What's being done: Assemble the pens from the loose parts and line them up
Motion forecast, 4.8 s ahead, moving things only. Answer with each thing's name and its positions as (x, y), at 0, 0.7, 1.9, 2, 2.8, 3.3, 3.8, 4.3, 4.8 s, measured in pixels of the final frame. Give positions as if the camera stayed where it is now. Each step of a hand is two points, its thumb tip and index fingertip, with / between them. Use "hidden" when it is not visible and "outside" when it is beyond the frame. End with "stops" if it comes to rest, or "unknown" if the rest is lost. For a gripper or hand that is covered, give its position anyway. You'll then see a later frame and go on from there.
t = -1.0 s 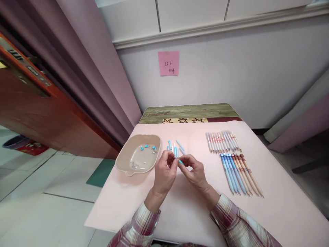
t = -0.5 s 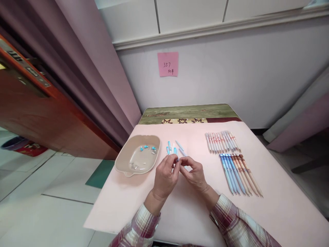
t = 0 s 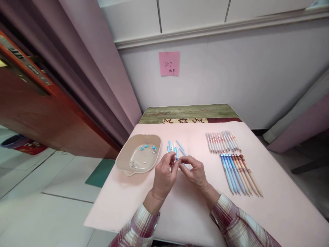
light blue pen upper barrel: (179, 161) (195, 148) (194, 149) (194, 149) (188, 152) (188, 154) (189, 156) (185, 159) (181, 162)
left hand: (177, 161)/(177, 157) (174, 174)/(172, 177) (171, 165)/(169, 170) (172, 166)/(169, 170) (172, 166)/(171, 169) (171, 161)/(171, 159) (169, 161)/(169, 160) (168, 158)/(165, 159) (167, 159)/(166, 157)
right hand: (180, 164)/(178, 161) (195, 150)/(194, 149) (196, 149)/(194, 149) (196, 149)/(195, 149) (190, 155)/(188, 153) (192, 155)/(188, 155) (192, 155)/(189, 158) (188, 158)/(184, 161) (183, 159)/(182, 163)

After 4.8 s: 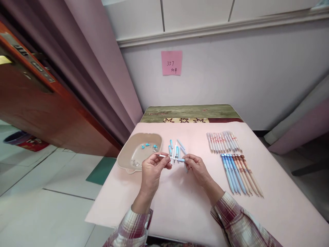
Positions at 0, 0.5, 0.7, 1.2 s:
white pen refill: (168, 157) (163, 152) stops
left hand: (169, 157)/(167, 155) (165, 151)/(165, 153) (165, 152)/(166, 154) (169, 153)/(169, 155)
right hand: (184, 158)/(182, 162) (180, 162)/(176, 162) stops

